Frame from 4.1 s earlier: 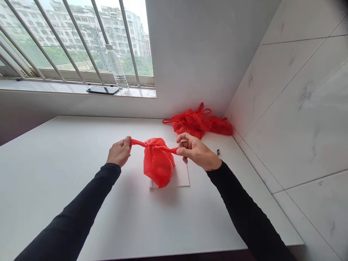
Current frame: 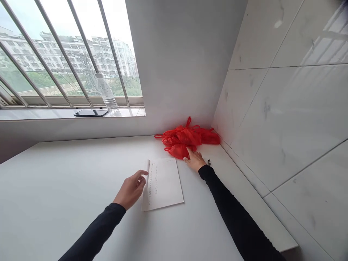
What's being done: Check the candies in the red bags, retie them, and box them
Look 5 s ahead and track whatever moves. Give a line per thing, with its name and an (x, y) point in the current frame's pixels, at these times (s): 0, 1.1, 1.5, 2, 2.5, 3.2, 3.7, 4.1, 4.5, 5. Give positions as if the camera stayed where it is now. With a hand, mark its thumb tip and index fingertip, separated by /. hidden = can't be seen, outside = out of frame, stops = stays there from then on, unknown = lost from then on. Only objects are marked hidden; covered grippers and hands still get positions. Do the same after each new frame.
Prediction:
red plastic candy bag: (179, 151) (161, 180) (162, 185) (161, 190) (160, 189) (164, 184) (159, 173) (157, 177) (159, 179) (161, 184)
left hand: (145, 181)/(149, 178) (153, 176)/(151, 169) (153, 180)/(153, 180) (156, 174)/(157, 174) (153, 173)/(152, 168) (153, 171)/(152, 169) (139, 161)/(136, 162) (145, 172)/(138, 168) (148, 166)/(141, 165) (153, 170)/(149, 179)
right hand: (184, 159)/(186, 152) (169, 168)/(165, 160) (168, 174)/(166, 171) (166, 171)/(164, 172) (164, 170)/(163, 164) (170, 158)/(170, 160) (179, 150)/(182, 148) (165, 167)/(160, 163) (174, 172)/(172, 173) (175, 180)/(169, 176)

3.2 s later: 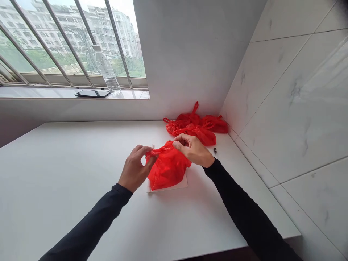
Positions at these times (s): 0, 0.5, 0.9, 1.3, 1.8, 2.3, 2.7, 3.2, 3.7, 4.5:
red plastic candy bag: (167, 168) (162, 157) (160, 162) (162, 164) (163, 168) (163, 168) (162, 171) (161, 167) (162, 168) (164, 171)
left hand: (156, 155)/(154, 153) (141, 144)/(138, 145) (147, 155)/(140, 151) (150, 149)/(143, 148) (156, 154)/(151, 163) (157, 151)/(157, 157) (160, 155)/(162, 160) (157, 153)/(151, 166) (157, 151)/(148, 167) (160, 155)/(145, 169)
right hand: (174, 143)/(174, 145) (184, 135)/(187, 133) (169, 151)/(163, 147) (177, 158)/(176, 158) (178, 166)/(172, 160) (180, 168)/(177, 166) (173, 164)/(164, 157) (170, 161)/(165, 156) (172, 165)/(164, 156) (184, 167)/(183, 167)

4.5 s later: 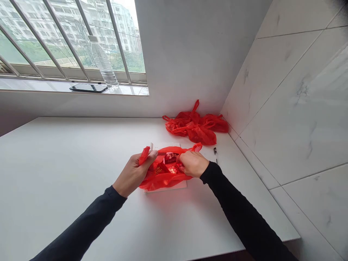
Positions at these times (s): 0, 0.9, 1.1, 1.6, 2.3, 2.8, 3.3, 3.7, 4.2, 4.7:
red plastic candy bag: (163, 170) (162, 169) (160, 170) (163, 165) (165, 162) (166, 162) (167, 158) (169, 160) (179, 171) (179, 176)
left hand: (159, 154)/(143, 168) (156, 148)/(142, 166) (155, 148)/(143, 165) (155, 150)/(146, 135) (139, 138)/(144, 139) (140, 140)/(142, 139) (124, 134)/(134, 133) (145, 117)/(152, 130) (168, 143)/(168, 152) (182, 162)/(171, 173)
right hand: (184, 166)/(182, 167) (176, 165)/(168, 163) (174, 167)/(163, 160) (177, 148)/(171, 141) (190, 143)/(191, 137) (188, 140)/(186, 138) (194, 129)/(191, 131) (217, 113)/(211, 118) (193, 131)/(193, 130) (168, 158)/(160, 151)

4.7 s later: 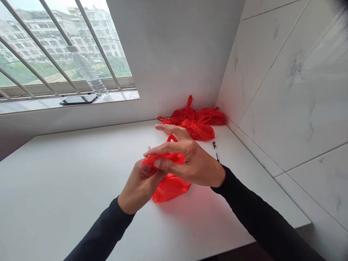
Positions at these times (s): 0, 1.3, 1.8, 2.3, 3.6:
red plastic candy bag: (170, 181) (169, 178) (168, 176) (160, 149) (158, 163)
left hand: (173, 165)/(163, 178) (156, 159)/(160, 151) (155, 152)/(159, 139) (129, 140)/(138, 145) unknown
right hand: (154, 165)/(146, 159) (165, 149)/(157, 148) (167, 143)/(166, 146) (182, 130)/(182, 133) (162, 164)/(162, 158)

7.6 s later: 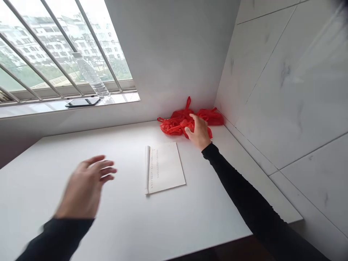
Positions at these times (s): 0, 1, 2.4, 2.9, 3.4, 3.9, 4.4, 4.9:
red plastic candy bag: (199, 130) (163, 159) (161, 163) (160, 165) (161, 165) (158, 163) (161, 171) (164, 169)
left hand: (104, 162)/(102, 159) (146, 152)/(144, 150) (144, 153)/(143, 157) (148, 155)/(148, 157) (146, 154)/(144, 153) (129, 147)/(128, 150) (150, 157)/(151, 150) (150, 163)/(152, 160)
right hand: (187, 128)/(188, 116) (169, 149)/(163, 148) (172, 151)/(171, 154) (169, 154)/(167, 154) (176, 143)/(171, 131) (172, 155)/(165, 157) (173, 176)/(174, 178) (169, 168)/(172, 172)

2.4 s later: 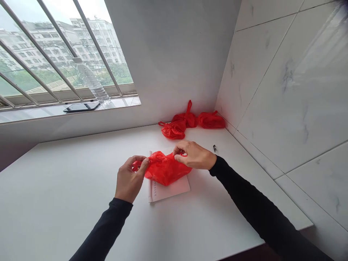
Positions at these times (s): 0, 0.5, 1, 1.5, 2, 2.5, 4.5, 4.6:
red plastic candy bag: (167, 169) (166, 171) (168, 172) (164, 170) (167, 178) (170, 175) (172, 171) (169, 171)
left hand: (149, 158)/(147, 163) (153, 161)/(153, 162) (151, 159)/(149, 159) (135, 153)/(133, 156) (156, 163)/(156, 155) (156, 169)/(158, 166) (161, 162)/(159, 172) (159, 162)/(157, 171)
right hand: (178, 156)/(177, 159) (175, 159)/(172, 159) (182, 148)/(176, 135) (178, 160)/(171, 162) (179, 182)/(180, 184) (174, 174)/(177, 178) (189, 161)/(183, 161) (184, 168)/(176, 163)

